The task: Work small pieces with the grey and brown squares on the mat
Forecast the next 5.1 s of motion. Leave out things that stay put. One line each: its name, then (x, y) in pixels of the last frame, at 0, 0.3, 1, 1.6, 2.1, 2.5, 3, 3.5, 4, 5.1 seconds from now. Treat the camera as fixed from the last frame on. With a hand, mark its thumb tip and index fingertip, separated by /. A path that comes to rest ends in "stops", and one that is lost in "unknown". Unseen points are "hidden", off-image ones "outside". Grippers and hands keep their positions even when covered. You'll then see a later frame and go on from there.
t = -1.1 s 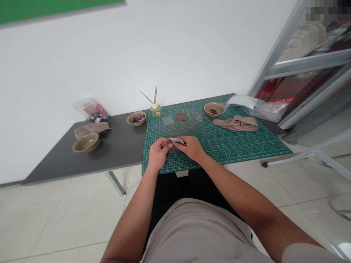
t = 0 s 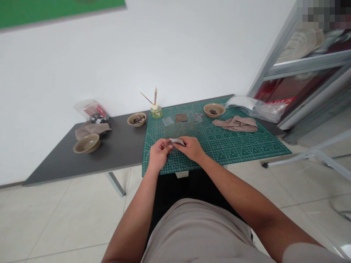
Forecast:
left hand: (173, 146)/(171, 143) (173, 146)/(171, 143) (172, 145)/(170, 142) (169, 143)/(165, 140) (178, 147)/(174, 146) (173, 142)/(177, 136) (174, 149)/(178, 145) (174, 147)/(175, 143) (173, 146)/(176, 142) (173, 147)/(173, 144)
right hand: (174, 145)/(174, 146) (174, 144)/(175, 145) (174, 144)/(174, 144) (176, 138)/(176, 127) (175, 144)/(172, 142) (186, 139)/(185, 134) (183, 135)/(182, 132) (178, 143)/(178, 140) (177, 144)/(176, 144) (176, 146)/(173, 135)

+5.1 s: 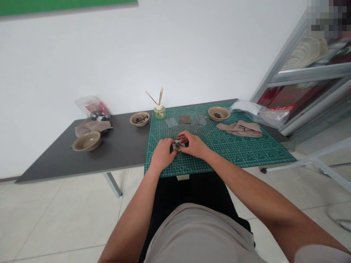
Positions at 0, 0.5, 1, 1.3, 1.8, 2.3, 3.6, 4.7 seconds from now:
right hand: (180, 148)/(177, 137) (178, 148)/(177, 147) (176, 147)/(175, 148) (178, 145)/(177, 147) (178, 146)/(177, 148) (177, 146)/(176, 148) (178, 145)/(179, 146) (177, 149)/(178, 150)

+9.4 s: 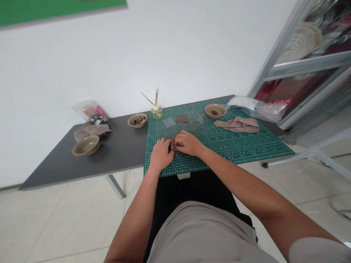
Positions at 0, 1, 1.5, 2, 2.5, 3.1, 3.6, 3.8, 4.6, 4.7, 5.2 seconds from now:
grey sandpaper square: (174, 145) (176, 145) (175, 145) (176, 146) (178, 145) (176, 145) (177, 145) (180, 133) stops
small dark piece: (171, 147) (171, 146) (171, 146) (170, 146) (167, 146) (160, 144) (160, 144) (161, 144) (164, 145) stops
left hand: (174, 148)/(174, 142) (173, 149)/(174, 139) (173, 149)/(174, 139) (175, 147)/(175, 142) (172, 145)/(172, 144) (162, 144)/(163, 144) (162, 144)/(164, 144) (164, 144)/(166, 142) (166, 144)/(167, 143) stops
right hand: (174, 147)/(176, 148) (177, 143)/(178, 144) (178, 145)/(180, 146) (176, 146)/(175, 146) (176, 149)/(174, 141) (176, 147)/(178, 139) (177, 145)/(179, 139) (181, 136)/(181, 132) stops

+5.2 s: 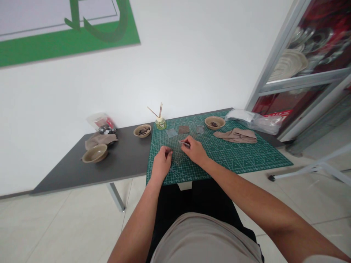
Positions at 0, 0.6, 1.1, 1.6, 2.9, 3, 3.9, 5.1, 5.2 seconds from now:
grey sandpaper square: (184, 143) (173, 150) hidden hidden hidden hidden (172, 152) hidden hidden
right hand: (183, 145)/(182, 143) (174, 154)/(167, 148) (173, 156)/(166, 149) (174, 156)/(167, 150) (175, 153)/(168, 147) (174, 155)/(167, 149) stops

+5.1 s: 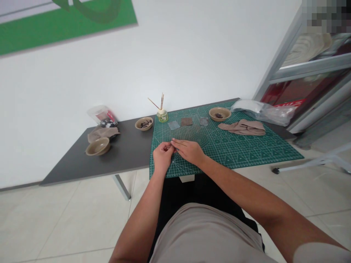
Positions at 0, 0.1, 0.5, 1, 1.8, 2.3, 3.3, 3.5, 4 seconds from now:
grey sandpaper square: hidden hidden (173, 143) (174, 144) (180, 141) stops
right hand: (177, 148)/(170, 142) (177, 148)/(170, 142) (177, 147)/(171, 141) (178, 146)/(171, 140) (180, 142)/(174, 138) (181, 141)/(175, 139) (177, 143)/(175, 142) stops

